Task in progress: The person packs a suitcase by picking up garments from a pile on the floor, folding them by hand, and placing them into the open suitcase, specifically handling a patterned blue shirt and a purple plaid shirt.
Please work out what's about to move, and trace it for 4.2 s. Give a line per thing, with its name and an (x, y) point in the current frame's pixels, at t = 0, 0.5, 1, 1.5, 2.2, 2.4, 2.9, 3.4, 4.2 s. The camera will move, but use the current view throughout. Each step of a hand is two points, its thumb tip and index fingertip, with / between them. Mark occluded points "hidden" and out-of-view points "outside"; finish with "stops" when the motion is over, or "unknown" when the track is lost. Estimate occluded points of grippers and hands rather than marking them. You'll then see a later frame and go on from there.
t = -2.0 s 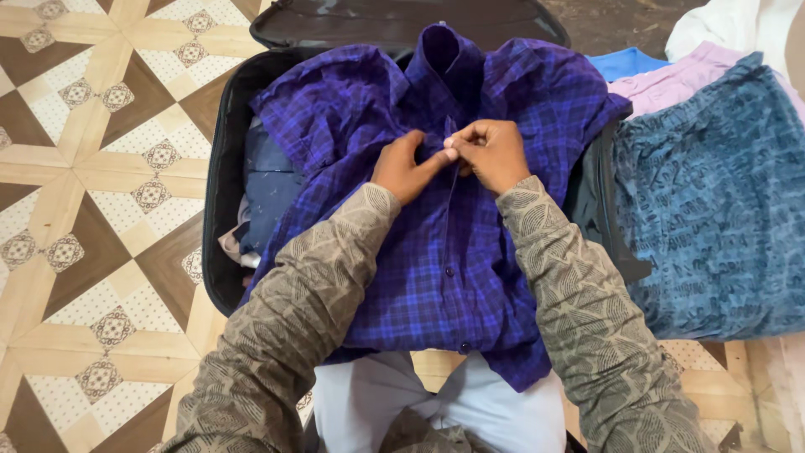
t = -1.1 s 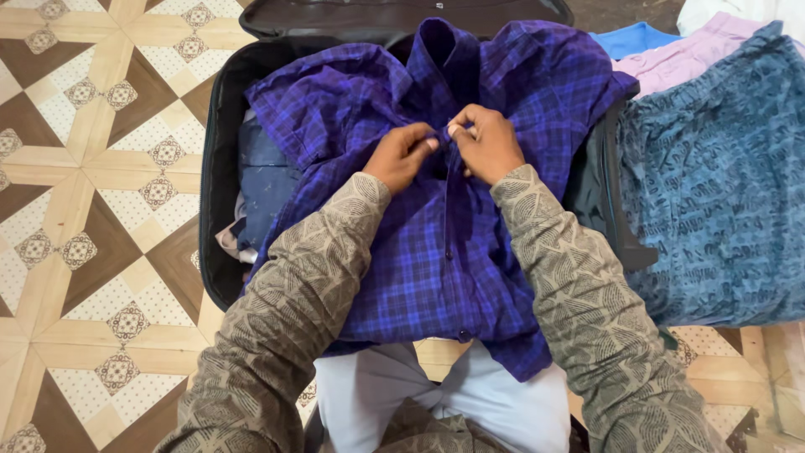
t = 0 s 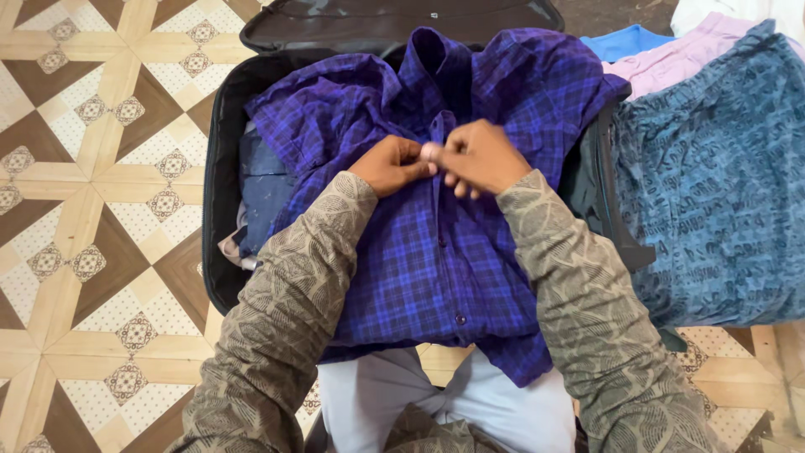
purple plaid shirt: (435, 208) (433, 208) (434, 206) (435, 207) (433, 213) (432, 215) (434, 212) (436, 217) (426, 222)
left hand: (431, 171)/(420, 178) (430, 163)/(414, 176) (425, 184)/(432, 178) (429, 177)/(426, 177) (418, 199)/(425, 192) (424, 200)/(431, 189) (414, 174)/(427, 156) (431, 188)/(439, 176) (422, 165)/(423, 156)
right hand: (429, 148)/(448, 166) (425, 177)/(440, 177) (439, 168)/(443, 173) (430, 166)/(439, 171) (435, 191)/(440, 187) (441, 188)/(444, 186) (447, 154)/(450, 161) (471, 126)/(479, 132) (422, 172)/(437, 194)

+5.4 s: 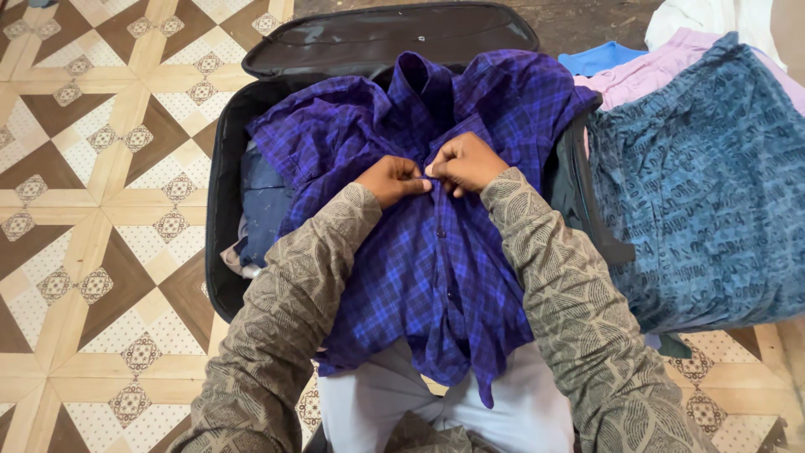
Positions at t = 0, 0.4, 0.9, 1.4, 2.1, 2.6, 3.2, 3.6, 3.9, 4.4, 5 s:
left hand: (428, 185)/(422, 189) (425, 185)/(432, 184) (431, 170)/(426, 153) (429, 199)/(432, 202) (429, 197)/(422, 199) (437, 195)/(422, 205) (438, 207)/(434, 208) (436, 206)/(435, 203) (434, 209)/(429, 206) (430, 193)/(429, 192) (436, 191)/(430, 192)
right hand: (430, 168)/(435, 176) (432, 163)/(436, 170) (444, 130)/(451, 137) (449, 127)/(456, 132) (420, 212)/(440, 205) (444, 188)/(449, 198) (444, 187)/(453, 195) (447, 197)/(449, 200) (445, 199)/(445, 202) (463, 166)/(466, 167) (442, 157)/(462, 163)

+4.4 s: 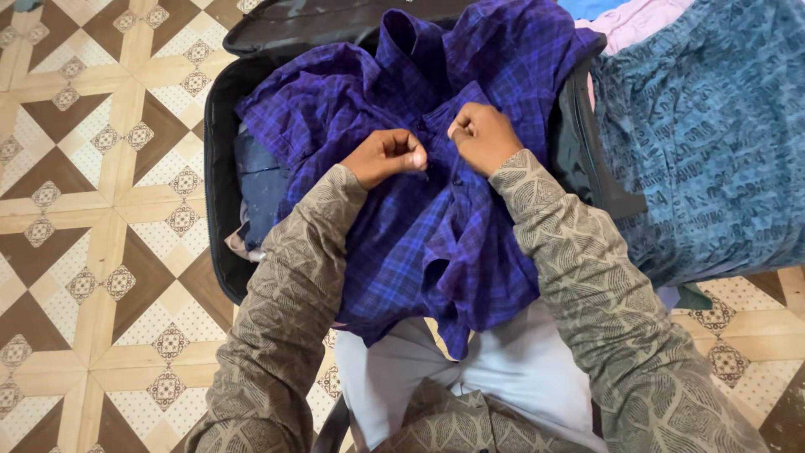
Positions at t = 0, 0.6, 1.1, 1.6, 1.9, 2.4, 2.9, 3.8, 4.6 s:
left hand: (421, 162)/(420, 161) (429, 161)/(423, 162) (430, 165)/(418, 163) (430, 163)/(420, 158) (428, 158)/(424, 156) (426, 158)/(423, 158) (425, 151)/(427, 147) (394, 108)/(377, 83) (405, 88)/(375, 64)
right hand: (454, 131)/(458, 132) (426, 122)/(449, 126) (423, 153)/(434, 158) (435, 144)/(442, 155) (430, 141)/(434, 151) (430, 144)/(432, 151) (445, 119)/(451, 120) (610, 126)/(624, 105) (442, 154)/(435, 137)

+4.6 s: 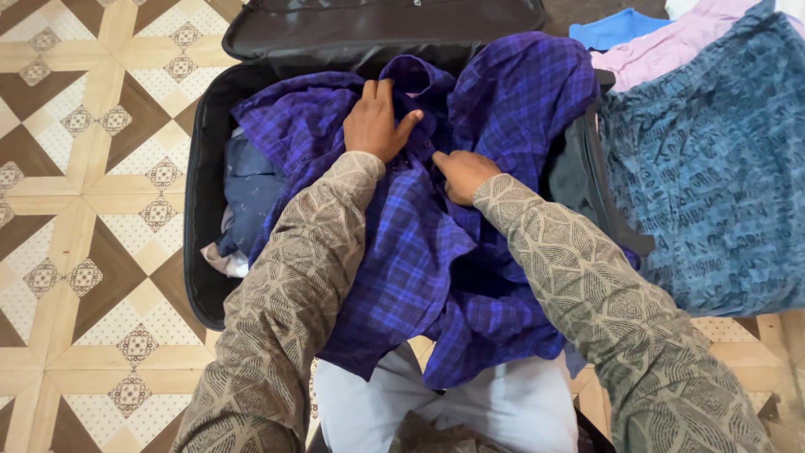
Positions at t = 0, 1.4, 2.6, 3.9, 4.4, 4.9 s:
purple plaid shirt: (421, 204) (423, 217) (439, 237) outside outside outside
left hand: (419, 114)/(390, 84) (405, 112)/(398, 103) (401, 123)/(403, 107) outside outside (722, 142)/(735, 103)
right hand: (448, 184)/(443, 166) (487, 137)/(475, 96) (473, 164)/(482, 141) unknown

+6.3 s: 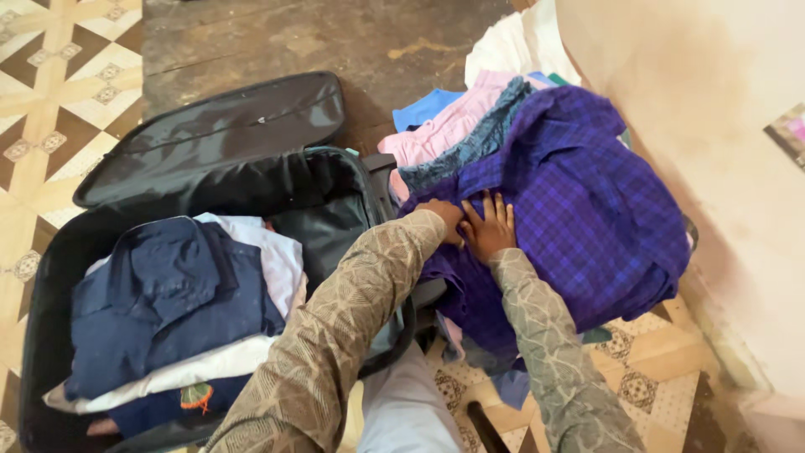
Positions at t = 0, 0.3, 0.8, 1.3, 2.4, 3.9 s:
purple plaid shirt: (572, 216) (567, 221) (546, 215) (506, 236) stops
navy blue shirt: (170, 302) (170, 302) (170, 302) (189, 286) (182, 292) (193, 283)
left hand: (459, 247)/(457, 226) (454, 257)/(455, 243) (258, 310)/(256, 291) (223, 311)/(197, 281) (207, 253)/(220, 239) (187, 304)/(194, 290)
right hand: (463, 223)/(464, 199) (460, 220)/(459, 195) (448, 209)/(441, 194) (257, 217)/(250, 200) (194, 316)/(213, 296) (194, 306)/(220, 305)

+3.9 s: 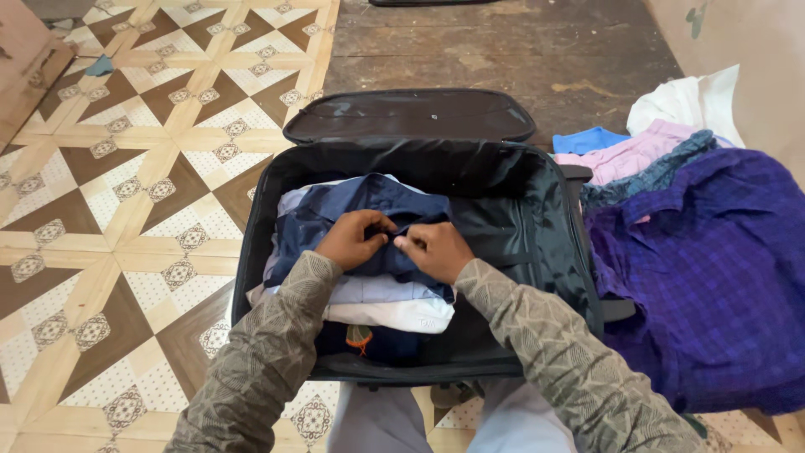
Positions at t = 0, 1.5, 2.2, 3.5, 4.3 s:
right hand: (399, 242)/(414, 250) (402, 253)/(403, 239) (402, 254)/(402, 242) (401, 252)/(400, 239) (401, 250)/(400, 234)

